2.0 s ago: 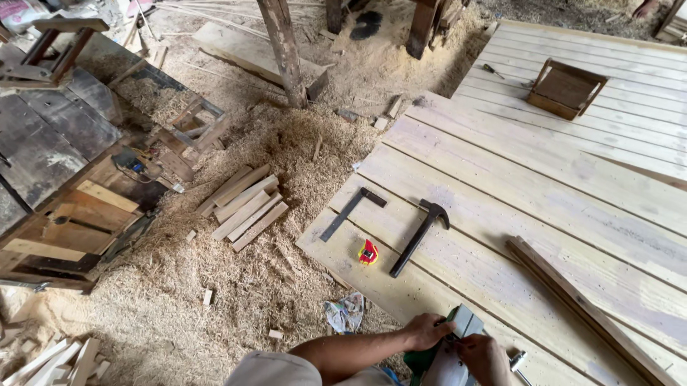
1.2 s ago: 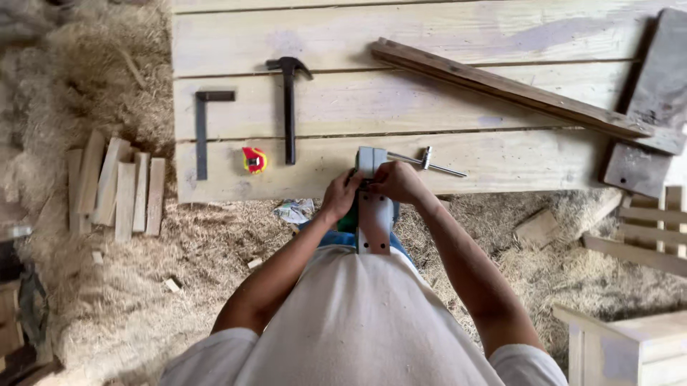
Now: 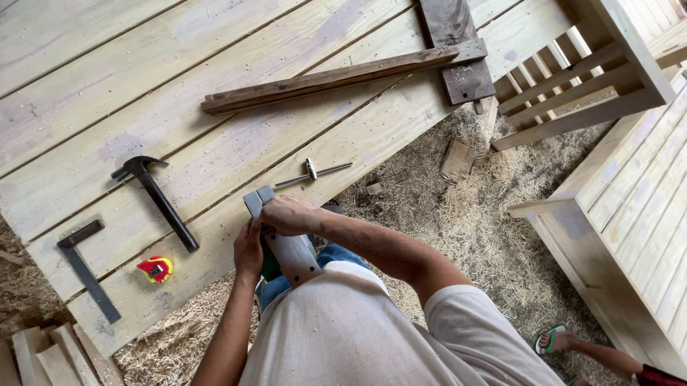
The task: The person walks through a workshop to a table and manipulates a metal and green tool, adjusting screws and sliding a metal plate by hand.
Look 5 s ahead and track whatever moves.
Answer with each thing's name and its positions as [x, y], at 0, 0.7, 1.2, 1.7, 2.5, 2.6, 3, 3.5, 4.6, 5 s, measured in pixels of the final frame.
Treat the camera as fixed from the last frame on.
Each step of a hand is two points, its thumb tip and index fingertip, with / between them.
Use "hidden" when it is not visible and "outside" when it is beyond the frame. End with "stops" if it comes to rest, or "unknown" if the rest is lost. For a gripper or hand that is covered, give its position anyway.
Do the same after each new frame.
left hand: [255, 220]/[264, 220] [253, 224]/[260, 223] [258, 227]/[263, 220] [259, 224]/[264, 223] [258, 226]/[262, 222] [259, 226]/[262, 222] [257, 226]/[243, 221] [288, 226]/[289, 215] [312, 222]/[315, 213] [294, 223]/[293, 218]
right hand: [273, 222]/[270, 223] [270, 224]/[268, 224] [271, 229]/[265, 226] [267, 229]/[272, 224] [274, 227]/[269, 223] [274, 227]/[271, 223] [269, 219]/[269, 216] [293, 218]/[290, 222] [321, 210]/[321, 214] [313, 213]/[306, 212]

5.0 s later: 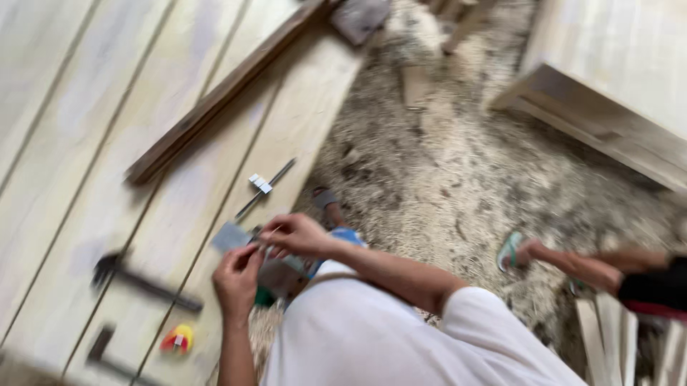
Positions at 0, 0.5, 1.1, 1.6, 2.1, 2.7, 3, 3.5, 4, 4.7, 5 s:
left hand: [256, 252]/[254, 246] [210, 286]/[206, 285] [210, 297]/[204, 294] [210, 301]/[206, 300] [213, 298]/[206, 299] [235, 269]/[242, 269] [230, 266]/[235, 268] [230, 268]/[231, 272] [229, 271]/[236, 265] [236, 264]/[233, 269] [239, 264]/[235, 267]
right hand: [266, 234]/[264, 235] [277, 229]/[275, 232] [277, 235]/[277, 239] [275, 237]/[274, 240] [275, 237]/[275, 239] [247, 252]/[249, 247] [250, 251]/[248, 248] stops

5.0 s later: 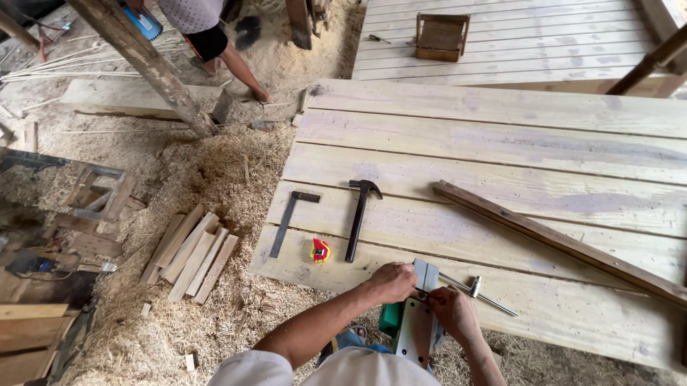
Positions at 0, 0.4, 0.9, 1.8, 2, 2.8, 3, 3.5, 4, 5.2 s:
small slotted metal blade plate: hidden hidden [419, 296] [424, 294] [423, 295] [418, 291] [417, 290] [406, 266] [397, 245] [398, 244]
left hand: [412, 292]/[407, 288] [416, 295]/[411, 290] [410, 289]/[402, 281] [415, 296]/[410, 285] [413, 289]/[409, 290] [411, 288]/[409, 288] [411, 292]/[410, 287] [398, 258]/[395, 262] [392, 255]/[389, 253] [417, 290]/[416, 287]
right hand: [431, 299]/[431, 297] [430, 298]/[432, 296] [445, 302]/[436, 306] [447, 306]/[441, 301] [446, 306]/[440, 301] [428, 298]/[424, 296] [427, 294]/[427, 294] [444, 279]/[450, 272] [452, 306]/[453, 301] [433, 297]/[437, 295]

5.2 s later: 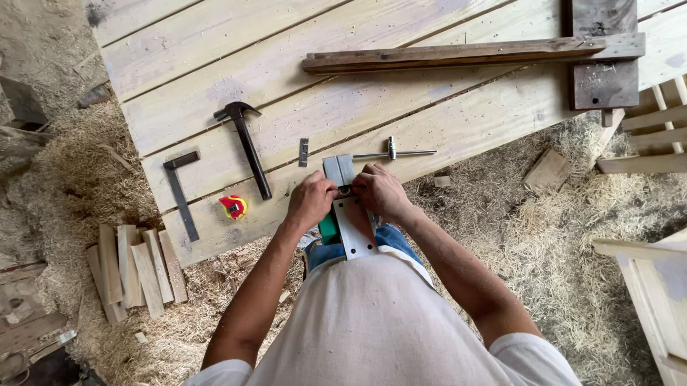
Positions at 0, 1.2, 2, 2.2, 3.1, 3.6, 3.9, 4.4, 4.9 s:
metal T-handle socket wrench: [392, 151] [392, 151] [385, 153] [377, 166] [361, 174] [368, 171] [373, 168] [372, 169] [356, 176]
left hand: [336, 193]/[335, 190] [335, 197]/[325, 184] [356, 191]/[338, 183] [359, 187]/[337, 179] [358, 186]/[338, 176] [359, 187]/[348, 177] [358, 187]/[334, 164] [355, 190]/[337, 165] [347, 190]/[329, 163]
right hand: [355, 189]/[358, 185] [368, 176]/[365, 178] [386, 140]/[381, 148] [376, 157]/[373, 165] [370, 182]/[370, 179] [361, 180]/[370, 178] [359, 179]/[367, 173] [353, 174]/[364, 173] [362, 194]/[345, 182]

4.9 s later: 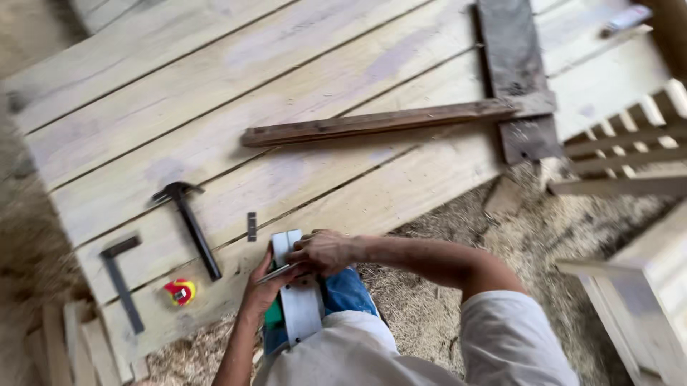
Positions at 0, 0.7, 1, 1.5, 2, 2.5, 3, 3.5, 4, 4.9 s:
green and metal electric planer: [294, 287] [301, 284] [301, 278] [309, 278] [291, 290] [297, 285] [298, 285] [311, 284] [298, 285] [297, 288]
metal T-handle socket wrench: [292, 267] [299, 253] [296, 253] [290, 243] [278, 268] [283, 252] [291, 262] [290, 259] [267, 266] [294, 264]
left hand: [292, 269]/[274, 240] [288, 269]/[274, 245] [288, 265]/[271, 241] [305, 265]/[268, 241] [291, 275]/[263, 242] [276, 278]/[274, 251] [279, 277]/[275, 250] [299, 268]/[270, 245] [293, 274]/[286, 258] [278, 276]/[275, 246]
right hand: [306, 277]/[287, 265] [296, 255]/[301, 252] [287, 255]/[299, 254] [290, 253]/[301, 248] [289, 279]/[275, 273] [278, 254]/[284, 256] [280, 256]/[295, 264] [277, 265]/[296, 257] [281, 275]/[265, 266] [287, 260]/[297, 259]

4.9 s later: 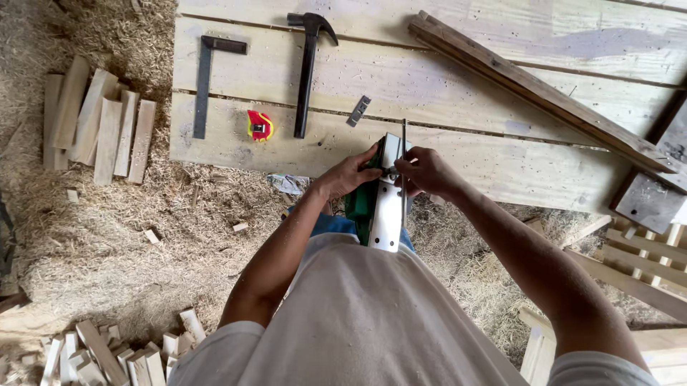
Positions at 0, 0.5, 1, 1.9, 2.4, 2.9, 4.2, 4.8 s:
metal T-handle socket wrench: [401, 172] [394, 165] [408, 176] [420, 177] [412, 179] [408, 171] [412, 179] [430, 153]
right hand: [399, 163]/[401, 169] [403, 180]/[369, 173] [404, 167]/[407, 171] [415, 175]/[417, 184] [409, 175]/[415, 167] [399, 178]/[402, 177] [402, 169]/[407, 171] [435, 157]/[429, 151]

